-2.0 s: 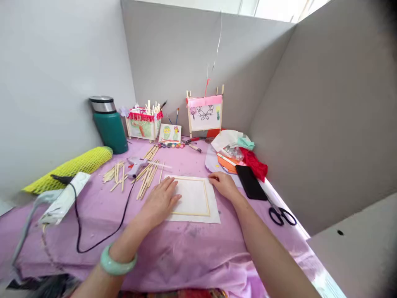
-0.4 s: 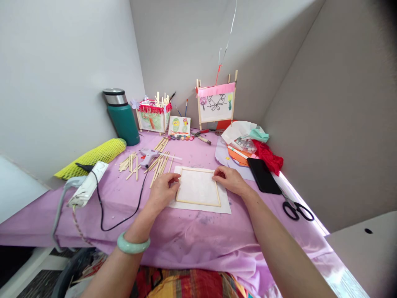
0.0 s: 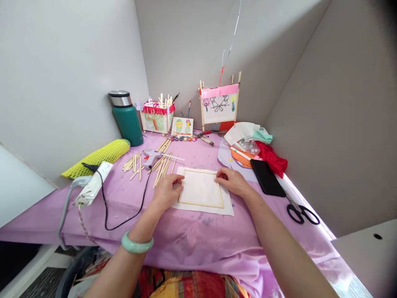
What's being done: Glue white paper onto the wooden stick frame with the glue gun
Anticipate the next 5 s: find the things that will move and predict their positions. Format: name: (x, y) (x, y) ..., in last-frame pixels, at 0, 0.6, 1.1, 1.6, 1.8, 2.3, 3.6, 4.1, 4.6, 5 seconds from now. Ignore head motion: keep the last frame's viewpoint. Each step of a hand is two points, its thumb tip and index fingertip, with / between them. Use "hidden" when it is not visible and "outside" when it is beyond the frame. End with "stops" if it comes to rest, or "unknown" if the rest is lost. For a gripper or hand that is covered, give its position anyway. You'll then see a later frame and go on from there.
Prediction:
lavender hot glue gun: (152, 156) (152, 156) (152, 156) (152, 156) (152, 156) (152, 156) (148, 139) (226, 174) (203, 176) (197, 177)
left hand: (180, 186)/(184, 179) (180, 184)/(184, 179) (180, 185)/(184, 180) (180, 185)/(184, 180) (180, 184)/(184, 180) (180, 183)/(183, 178) (148, 148)/(142, 147) (214, 201)/(215, 188) (181, 186)/(178, 189) (182, 188)/(177, 190)
right hand: (217, 179)/(218, 179) (221, 173)/(215, 174) (221, 173)/(215, 174) (220, 174)/(216, 174) (220, 174)/(216, 174) (220, 173)/(216, 173) (223, 170)/(219, 168) (212, 185)/(201, 181) (195, 184)/(194, 192) (192, 185)/(195, 189)

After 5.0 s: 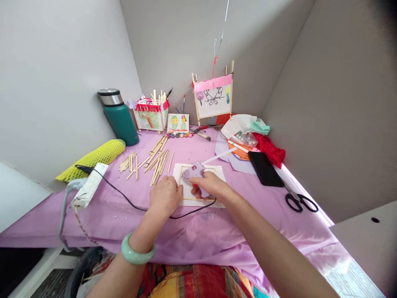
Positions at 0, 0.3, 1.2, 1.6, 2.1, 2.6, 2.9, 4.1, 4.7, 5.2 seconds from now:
lavender hot glue gun: (194, 172) (193, 173) (192, 174) (193, 174) (192, 174) (193, 174) (193, 174) (227, 165) (232, 167) (231, 167)
right hand: (189, 181)/(192, 185) (189, 181)/(192, 186) (189, 182)/(194, 188) (189, 183)/(195, 191) (190, 182)/(195, 192) (189, 183)/(195, 191) (189, 183)/(194, 189) (220, 168)/(217, 181) (224, 169)/(220, 176) (222, 170)/(219, 177)

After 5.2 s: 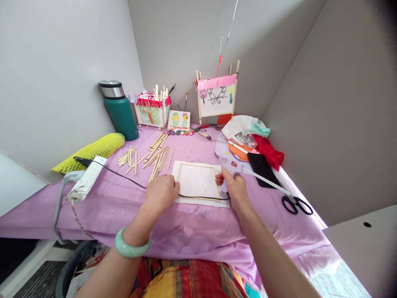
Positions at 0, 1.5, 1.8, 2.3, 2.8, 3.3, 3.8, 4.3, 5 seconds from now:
lavender hot glue gun: (231, 167) (200, 169) (193, 175) (195, 174) (195, 175) (195, 174) (201, 170) (215, 169) (210, 162)
left hand: (175, 182)/(172, 188) (189, 164)/(191, 164) stops
right hand: (222, 169)/(218, 176) (202, 175)/(206, 174) (196, 183)/(201, 179) (199, 183)/(203, 178) (198, 182)/(203, 177) (198, 182)/(204, 177) (201, 177)/(207, 178) (213, 170)/(212, 183) (207, 158)/(206, 173)

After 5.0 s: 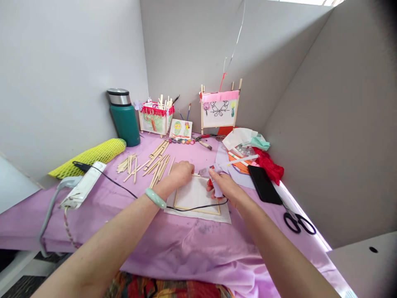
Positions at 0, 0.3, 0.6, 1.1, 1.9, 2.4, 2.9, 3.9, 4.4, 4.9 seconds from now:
lavender hot glue gun: (211, 174) (210, 174) (209, 175) (207, 177) (203, 180) (208, 174) (199, 183) (197, 185) (203, 182) (227, 183)
right hand: (209, 169)/(207, 184) (205, 175)/(209, 190) (205, 175)/(208, 191) (203, 177)/(209, 191) (201, 186)/(205, 188) (206, 171)/(208, 185) (202, 189)/(207, 187) (201, 192)/(209, 188) (206, 189)/(212, 189) (226, 185)/(220, 195)

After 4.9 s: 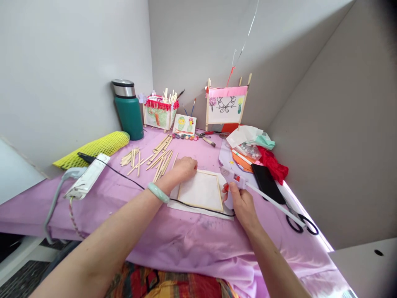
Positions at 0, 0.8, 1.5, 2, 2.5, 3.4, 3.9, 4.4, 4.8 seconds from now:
lavender hot glue gun: (233, 180) (237, 182) (164, 147) (163, 151) stops
left hand: (193, 170)/(195, 171) (199, 184)/(198, 189) (169, 155)/(162, 155) (177, 157)/(177, 155) (194, 171)/(195, 170) (193, 169)/(192, 164) (192, 165)/(194, 166) stops
right hand: (231, 182)/(224, 192) (238, 180)/(216, 189) (222, 171)/(220, 175) (216, 172)/(213, 172) (212, 174)/(210, 174) (211, 170)/(209, 170) (211, 170)/(208, 170) (208, 169)/(206, 171) (207, 169)/(206, 171)

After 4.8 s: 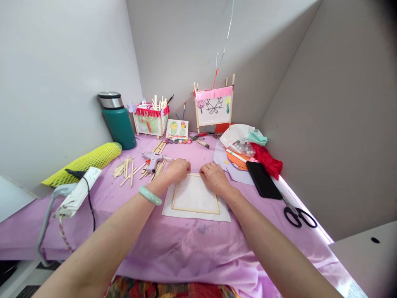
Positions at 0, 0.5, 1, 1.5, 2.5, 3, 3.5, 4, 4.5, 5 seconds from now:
left hand: (186, 170)/(188, 171) (176, 171)/(179, 171) (176, 174)/(181, 173) (173, 197)/(175, 199) (169, 210)/(173, 207) (169, 210)/(173, 207) (170, 211)/(175, 208) (170, 212)/(175, 206) (171, 211)/(177, 205) (157, 166)/(151, 165)
right hand: (201, 172)/(200, 174) (202, 174)/(199, 174) (202, 175)/(199, 176) (220, 196)/(217, 197) (224, 213)/(219, 214) (224, 215)/(218, 216) (225, 213)/(219, 214) (228, 213)/(217, 204) (228, 213)/(216, 207) (230, 208)/(224, 201)

